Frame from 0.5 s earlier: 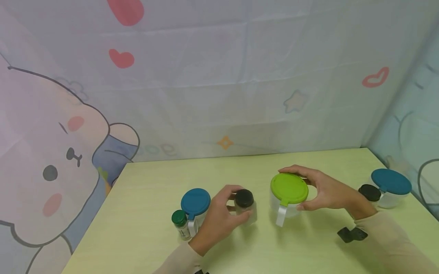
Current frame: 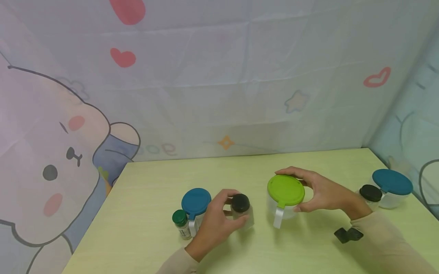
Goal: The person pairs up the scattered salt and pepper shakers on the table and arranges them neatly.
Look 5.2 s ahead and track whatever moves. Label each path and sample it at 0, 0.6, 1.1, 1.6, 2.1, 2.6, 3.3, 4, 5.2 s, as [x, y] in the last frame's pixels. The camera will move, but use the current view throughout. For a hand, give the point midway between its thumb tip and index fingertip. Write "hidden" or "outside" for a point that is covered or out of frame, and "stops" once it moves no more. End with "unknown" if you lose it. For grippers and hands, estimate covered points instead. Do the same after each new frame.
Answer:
black-capped glass shaker: [241, 211] [238, 214] [234, 217] [232, 218] [230, 220] [228, 220] [225, 223] stops
green-lidded seasoning pot with handle: [285, 198] [278, 202] [275, 204] [270, 206] [262, 206] [257, 207] [248, 209] [244, 209] [242, 204]
left hand: [242, 201] [239, 204] [236, 206] [233, 208] [231, 209] [229, 209] [227, 212] stops
right hand: [279, 187] [273, 191] [271, 193] [265, 195] [259, 196] [253, 197] [246, 199] [241, 199] [239, 195]

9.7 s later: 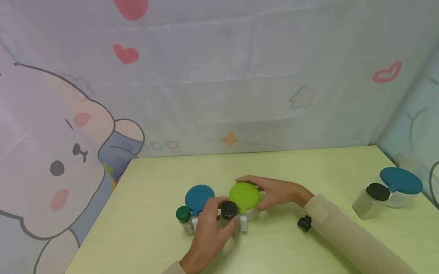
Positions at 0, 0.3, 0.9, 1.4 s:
left hand: [232, 203] [234, 200] [238, 191] [246, 186]
right hand: [242, 192] [244, 189] [256, 186] [269, 183]

